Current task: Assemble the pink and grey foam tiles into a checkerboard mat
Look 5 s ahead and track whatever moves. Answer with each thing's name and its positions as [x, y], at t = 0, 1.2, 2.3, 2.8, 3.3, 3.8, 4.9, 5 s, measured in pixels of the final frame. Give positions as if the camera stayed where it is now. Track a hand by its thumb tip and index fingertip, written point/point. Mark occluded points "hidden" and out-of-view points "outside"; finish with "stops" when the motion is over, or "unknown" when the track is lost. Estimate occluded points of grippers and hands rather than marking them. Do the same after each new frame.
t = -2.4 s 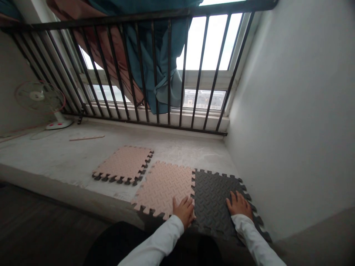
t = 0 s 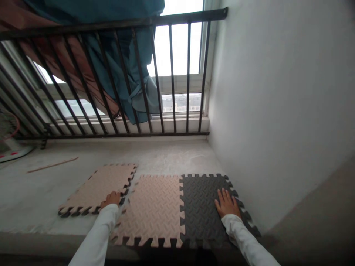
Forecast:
pink foam tile: [103, 186] [197, 172] [198, 161] stops
dark grey foam tile: [103, 192] [103, 192] [103, 192] [103, 192] [103, 192] [105, 188] [162, 165] [162, 165]
left hand: [117, 197]/[121, 196] [161, 203]/[158, 193] [161, 202]/[158, 193] [162, 202]/[159, 193] [163, 203]/[159, 194] [122, 192]/[128, 188] [181, 170]/[184, 166] [181, 169]/[184, 165]
right hand: [217, 200]/[218, 190] [209, 198]/[213, 189] [210, 178]/[213, 171] [185, 184]/[189, 174] [182, 183]/[187, 174] [207, 176]/[209, 170] [203, 177]/[206, 170] [203, 176]/[206, 169]

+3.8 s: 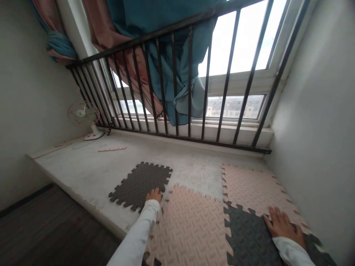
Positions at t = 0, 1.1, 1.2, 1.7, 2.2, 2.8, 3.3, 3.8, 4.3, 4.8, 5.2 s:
dark grey foam tile: [142, 185] [199, 178] [199, 178] [199, 175] [198, 175] [195, 176] [200, 174] stops
left hand: [157, 196]/[162, 194] [224, 193]/[228, 188] [224, 192]/[227, 187] [225, 189]/[225, 183] [232, 176]/[226, 168] [229, 172]/[226, 165] [222, 191]/[212, 179] [185, 188]/[177, 180] [193, 231]/[186, 213] outside outside
right hand: [266, 217]/[268, 207] [258, 215]/[263, 205] [258, 214]/[263, 205] [259, 214]/[264, 205] [259, 214]/[264, 205] [260, 216]/[264, 205] [261, 216]/[265, 205] [261, 215]/[265, 204] [262, 217]/[265, 208] outside/[267, 253] outside

